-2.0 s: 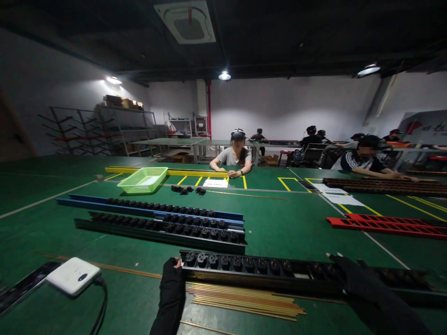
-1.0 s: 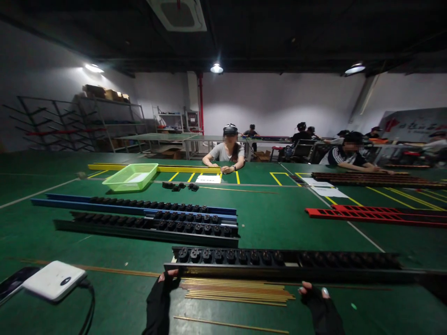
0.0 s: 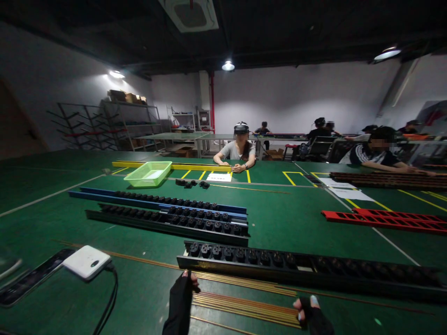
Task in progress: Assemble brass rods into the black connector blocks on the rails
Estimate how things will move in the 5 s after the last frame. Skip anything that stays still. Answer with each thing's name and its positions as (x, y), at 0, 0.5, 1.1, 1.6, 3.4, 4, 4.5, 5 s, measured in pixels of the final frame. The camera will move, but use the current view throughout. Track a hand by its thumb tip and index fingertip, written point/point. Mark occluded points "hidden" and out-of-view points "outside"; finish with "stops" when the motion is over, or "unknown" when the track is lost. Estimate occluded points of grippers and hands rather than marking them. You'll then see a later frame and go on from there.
bundle of brass rods: (246, 301) (248, 300) (244, 301) (238, 300) (239, 299) (226, 297) stops
left hand: (188, 271)/(194, 279) (189, 272)/(193, 271) (196, 274)/(196, 271) (188, 273)/(189, 271) (191, 280)/(193, 271) (223, 295)/(228, 277) (230, 304)/(229, 279) (229, 305)/(229, 281)

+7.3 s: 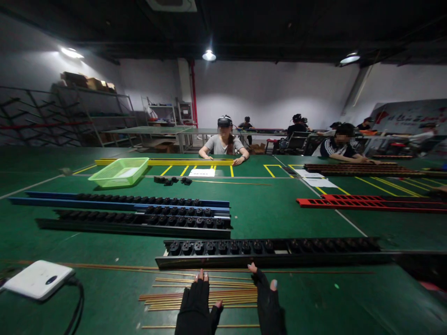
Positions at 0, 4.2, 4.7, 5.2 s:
left hand: (211, 299)/(206, 275) (197, 297)/(193, 281) (201, 294)/(197, 276) (201, 299)/(196, 280)
right hand: (264, 268)/(261, 261) (249, 276)/(250, 268) unknown

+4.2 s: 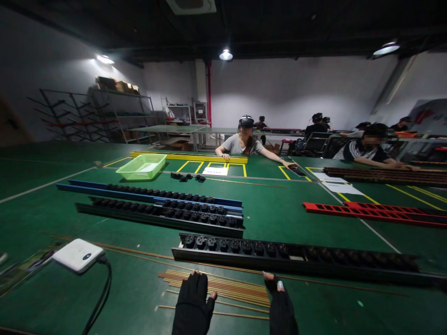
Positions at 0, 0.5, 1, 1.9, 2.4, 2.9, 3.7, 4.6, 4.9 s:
bundle of brass rods: (217, 288) (216, 288) (215, 288) (215, 292) (217, 293) (222, 294) (238, 300) (237, 301) (233, 300)
left hand: (208, 290)/(205, 274) (212, 288)/(209, 270) (212, 293)/(209, 274) (213, 308)/(210, 278) (209, 299)/(210, 280) (215, 302)/(216, 282) (233, 304)/(234, 286) (243, 315)/(235, 284) (244, 318)/(236, 286)

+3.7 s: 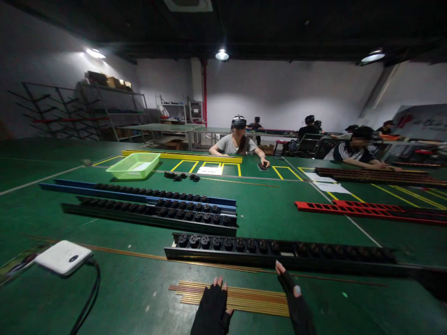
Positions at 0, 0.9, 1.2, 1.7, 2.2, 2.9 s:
left hand: (226, 301)/(227, 282) (236, 311)/(228, 281) (237, 314)/(230, 282) stops
right hand: (291, 286)/(276, 268) (291, 280)/(273, 268) (267, 288)/(262, 275) (266, 295)/(259, 288) (266, 296)/(259, 289) (267, 294)/(256, 286)

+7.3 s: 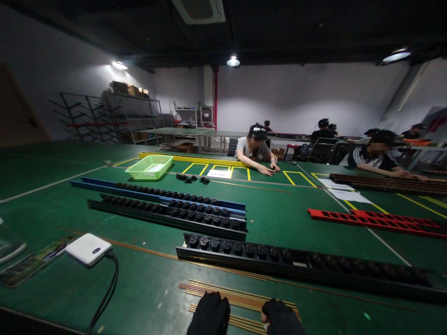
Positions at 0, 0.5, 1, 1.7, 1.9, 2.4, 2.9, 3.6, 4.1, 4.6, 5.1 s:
single brass rod: (242, 292) (242, 292) (242, 292) (240, 291) (241, 292) (240, 279) (238, 244) (238, 243) (238, 243) (239, 246) (239, 241)
left hand: (219, 306)/(225, 301) (218, 301)/(224, 297) (220, 303)/(225, 298) (221, 301)/(226, 301) (221, 301)/(226, 301) (219, 304)/(226, 298) (224, 308)/(224, 293) (215, 254)/(213, 236) stops

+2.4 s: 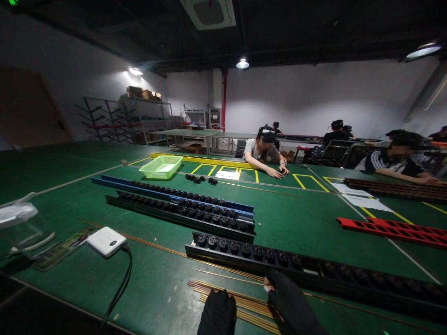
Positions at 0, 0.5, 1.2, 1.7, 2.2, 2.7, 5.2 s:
single brass rod: (248, 281) (246, 245) (246, 244) (246, 244) (246, 247) (247, 243) (248, 247)
left hand: (226, 304)/(233, 299) (231, 309)/(231, 294) (222, 254)/(222, 236) stops
right hand: (271, 285)/(264, 283) (267, 249)/(263, 253) (263, 247)/(258, 249) (261, 248)/(257, 249) (261, 249)/(258, 253) (263, 246)/(259, 248) unknown

